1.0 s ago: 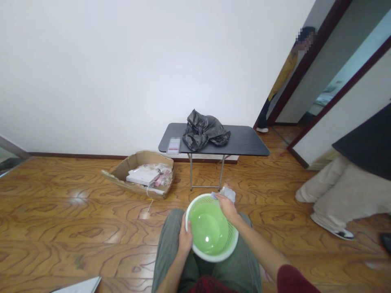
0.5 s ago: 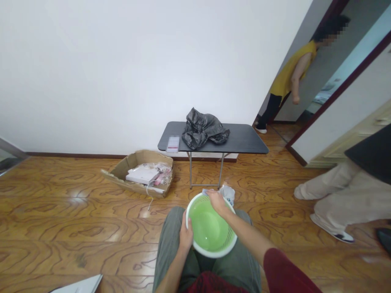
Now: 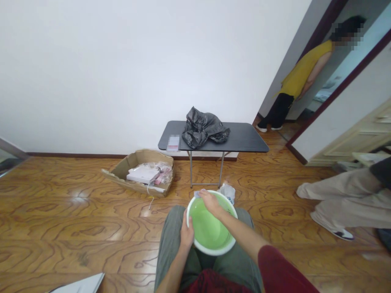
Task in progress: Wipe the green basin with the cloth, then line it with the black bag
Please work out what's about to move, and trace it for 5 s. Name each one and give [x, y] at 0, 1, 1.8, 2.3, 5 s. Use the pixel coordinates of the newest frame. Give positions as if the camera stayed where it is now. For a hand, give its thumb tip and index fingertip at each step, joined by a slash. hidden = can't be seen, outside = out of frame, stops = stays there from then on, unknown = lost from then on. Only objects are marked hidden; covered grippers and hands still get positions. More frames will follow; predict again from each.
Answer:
small gray cloth: [201, 194] [190, 200] [221, 193] [193, 197] [201, 217]

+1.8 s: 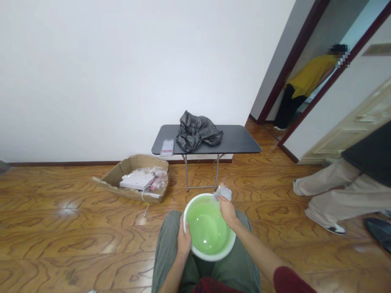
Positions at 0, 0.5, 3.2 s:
small gray cloth: [217, 196] [189, 201] [198, 222]
right hand: [223, 203]/[215, 196] [199, 206]/[188, 202] [197, 222]/[194, 224]

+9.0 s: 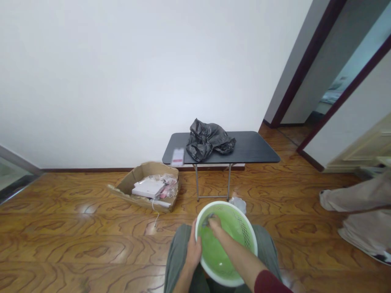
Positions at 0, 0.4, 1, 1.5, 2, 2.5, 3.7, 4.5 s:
small gray cloth: hidden hidden [204, 246] [238, 205] [208, 203] [214, 201] [218, 202] hidden

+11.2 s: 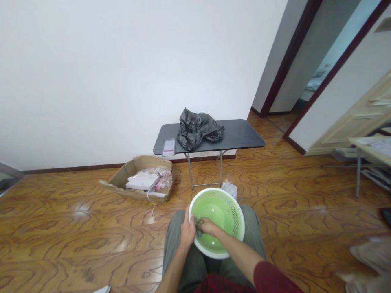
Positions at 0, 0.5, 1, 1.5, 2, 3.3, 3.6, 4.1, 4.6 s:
small gray cloth: [199, 227] [206, 232] [214, 238] [199, 192] [197, 194] [188, 204] [210, 188] [234, 212] [217, 246]

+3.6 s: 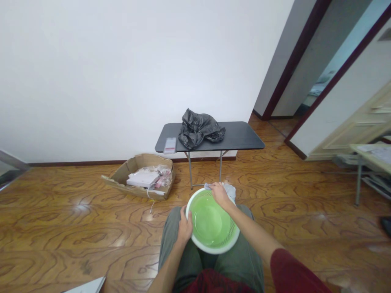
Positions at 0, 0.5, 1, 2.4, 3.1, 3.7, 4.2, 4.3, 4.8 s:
small gray cloth: [208, 186] [231, 211] [213, 243] [208, 187] [215, 189] [217, 189] [193, 194] [200, 190] [230, 198]
right hand: [214, 190]/[208, 187] [238, 216]/[229, 211] [221, 247]/[211, 247] [212, 191]/[206, 187] [221, 194]/[214, 190] [221, 193]/[216, 189] [198, 196]/[193, 194] [205, 194]/[199, 191] [235, 203]/[229, 197]

